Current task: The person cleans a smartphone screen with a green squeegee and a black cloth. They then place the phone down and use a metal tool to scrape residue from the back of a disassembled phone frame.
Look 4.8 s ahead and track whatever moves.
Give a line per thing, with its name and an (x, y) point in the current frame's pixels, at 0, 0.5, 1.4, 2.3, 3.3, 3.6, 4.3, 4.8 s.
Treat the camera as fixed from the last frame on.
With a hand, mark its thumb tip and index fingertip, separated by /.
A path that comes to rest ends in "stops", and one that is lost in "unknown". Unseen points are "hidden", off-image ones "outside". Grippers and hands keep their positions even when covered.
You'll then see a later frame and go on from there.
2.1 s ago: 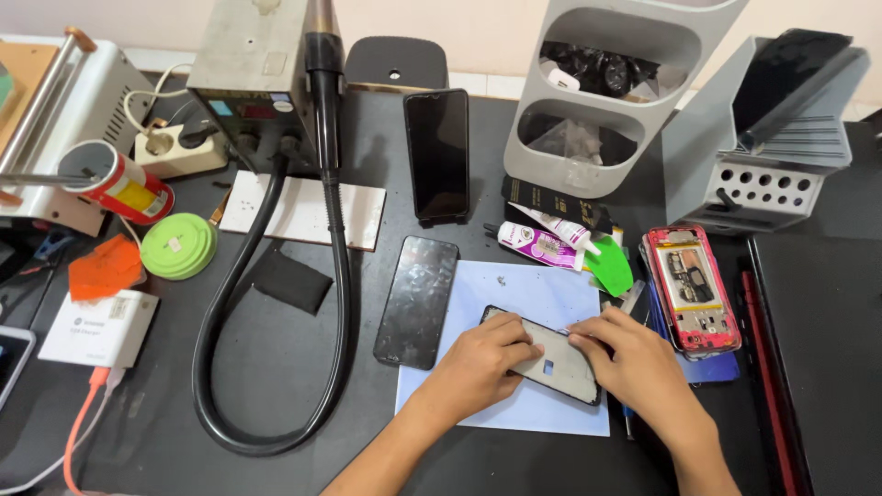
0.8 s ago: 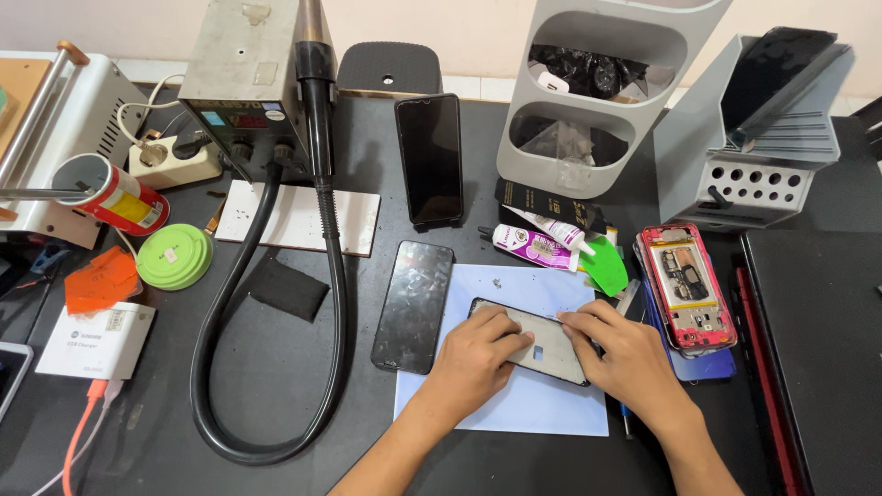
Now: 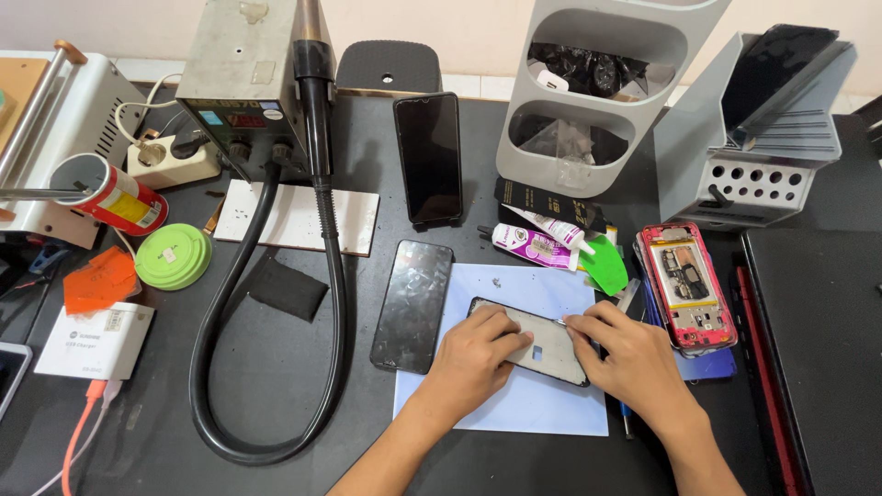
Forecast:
small metal scraper blade: (561, 322) (565, 322) (542, 319) (559, 322) (555, 316) (545, 316) (556, 320) (546, 317)
right hand: (574, 334)/(569, 322) (575, 334)/(572, 322) (559, 333)/(548, 319) (573, 333)/(569, 323) (566, 327)/(559, 318) (557, 326)/(550, 316) (568, 330)/(565, 320) (559, 326)/(553, 315)

